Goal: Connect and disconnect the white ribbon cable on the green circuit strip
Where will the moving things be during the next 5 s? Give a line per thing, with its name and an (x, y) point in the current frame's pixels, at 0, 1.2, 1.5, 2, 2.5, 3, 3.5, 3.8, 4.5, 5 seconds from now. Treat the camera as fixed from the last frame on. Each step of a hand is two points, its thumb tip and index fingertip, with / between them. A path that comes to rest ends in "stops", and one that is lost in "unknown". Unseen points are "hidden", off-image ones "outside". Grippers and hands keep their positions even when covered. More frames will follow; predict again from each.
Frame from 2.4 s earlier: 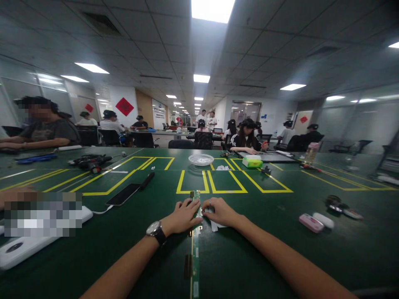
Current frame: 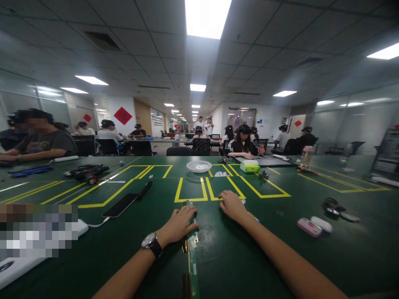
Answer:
green circuit strip: (193, 244) (193, 250) (193, 249) (194, 249) (193, 251) (194, 249) (193, 245) (204, 225) (217, 201) (210, 222)
white ribbon cable: (244, 203) (208, 234) (207, 234) (207, 234) (209, 232) (209, 233) (221, 212) stops
left hand: (199, 225)/(199, 211) (198, 230)/(198, 209) (198, 230)/(199, 210) (199, 230)/(199, 208) (200, 229)/(200, 207) (200, 230)/(200, 203) (200, 228)/(198, 200) (194, 212)/(190, 193) (195, 213)/(195, 196) (198, 216)/(199, 203)
right hand: (222, 203)/(219, 203) (203, 223)/(199, 225) (202, 223)/(199, 226) (202, 223)/(199, 216) (201, 223)/(200, 221) (201, 222)/(199, 220) (201, 223)/(195, 221) (220, 205)/(215, 206) (238, 201)/(231, 195) (227, 207)/(217, 206)

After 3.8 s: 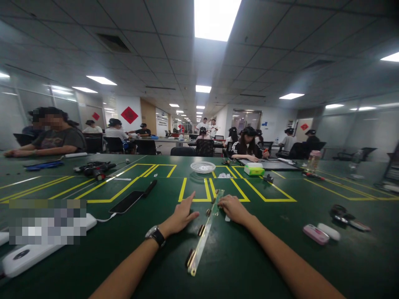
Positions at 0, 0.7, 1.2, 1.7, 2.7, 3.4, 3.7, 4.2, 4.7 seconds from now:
green circuit strip: (208, 226) (221, 203) (213, 224) (198, 245) stops
white ribbon cable: (228, 218) (228, 218) (228, 218) (260, 216) (217, 232) stops
left hand: (199, 212)/(195, 193) (200, 213)/(199, 196) (202, 217)/(204, 203) (203, 225)/(204, 211) stops
right hand: (225, 207)/(219, 208) (242, 204)/(235, 197) (231, 209)/(222, 208) (232, 203)/(228, 201) (211, 219)/(209, 220) stops

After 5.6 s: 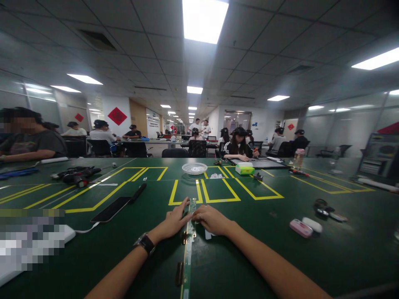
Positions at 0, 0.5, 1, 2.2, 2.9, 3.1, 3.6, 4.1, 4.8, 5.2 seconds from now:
green circuit strip: (189, 243) (210, 209) (212, 207) (188, 249) (188, 250) (188, 250) (186, 251) (187, 249) (194, 237) (212, 209)
white ribbon cable: (209, 234) (209, 234) (209, 234) hidden (206, 237) (206, 237) (207, 237) (207, 237) (230, 211) (230, 211)
left hand: (191, 216)/(189, 199) (190, 216)/(189, 202) (189, 216)/(188, 201) (192, 226)/(193, 213) (192, 229)/(193, 212) (192, 229)/(193, 213) (193, 229)/(195, 213) (194, 228)/(195, 213) (187, 211)/(186, 201) (188, 215)/(188, 203)
right hand: (202, 220)/(193, 222) (232, 201)/(229, 201) (231, 203)/(223, 200) unknown

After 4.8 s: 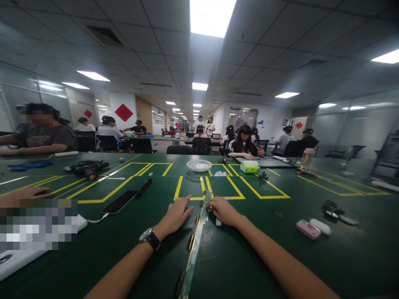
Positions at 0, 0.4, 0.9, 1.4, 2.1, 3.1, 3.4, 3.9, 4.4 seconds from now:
green circuit strip: (199, 233) (217, 206) (217, 200) (209, 222) (195, 243) stops
white ribbon cable: (218, 223) (218, 223) (218, 223) (225, 216) (233, 209) (212, 229) stops
left hand: (192, 207)/(192, 197) (194, 210)/(193, 199) (194, 210)/(194, 199) (194, 210)/(195, 201) (196, 222)/(197, 210) stops
right hand: (215, 209)/(208, 210) (236, 199)/(232, 198) (236, 201)/(227, 196) (228, 205)/(220, 205) (232, 200)/(230, 202) (204, 217)/(203, 217) (205, 217)/(203, 217) (204, 217)/(203, 217) (203, 218)/(201, 212)

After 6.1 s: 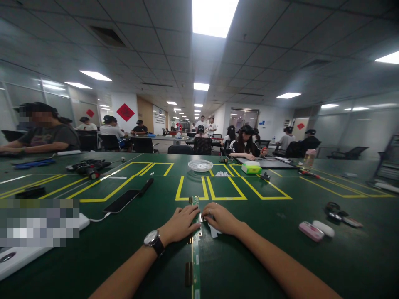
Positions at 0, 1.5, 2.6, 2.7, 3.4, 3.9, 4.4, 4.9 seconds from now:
white ribbon cable: (214, 232) (242, 216) (217, 228) (217, 229) (217, 228) (218, 227) (218, 233) (218, 232)
left hand: (201, 225)/(202, 211) (201, 225)/(203, 209) (201, 222)/(202, 210) (202, 222)/(202, 210) (201, 222)/(204, 209) (202, 222)/(206, 210) (204, 228)/(202, 220) (204, 227)/(203, 214)
right hand: (207, 218)/(202, 219) (208, 219)/(200, 217) (209, 215)/(208, 214) (208, 215)/(207, 214) (206, 216)/(205, 214) (207, 216)/(204, 211) (207, 221)/(203, 221) (209, 220)/(203, 218)

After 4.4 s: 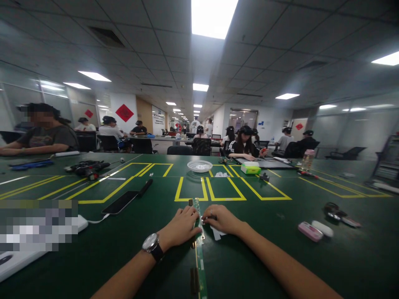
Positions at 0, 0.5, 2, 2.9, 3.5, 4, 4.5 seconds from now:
green circuit strip: (199, 246) (199, 246) (218, 223) (227, 217) (207, 240) (204, 239) (203, 240)
white ribbon cable: (218, 233) (217, 233) hidden (244, 222) (244, 222) (223, 241) (226, 232)
left hand: (203, 229)/(201, 221) (203, 228)/(202, 215) (204, 226)/(205, 208) (204, 228)/(206, 212) (203, 226)/(204, 209) (202, 226)/(198, 213) (202, 225)/(201, 212)
right hand: (206, 221)/(202, 222) (209, 221)/(202, 219) (224, 206)/(220, 205) (233, 202)/(229, 202) (209, 215)/(206, 213) (214, 217)/(221, 214) (211, 219)/(211, 218)

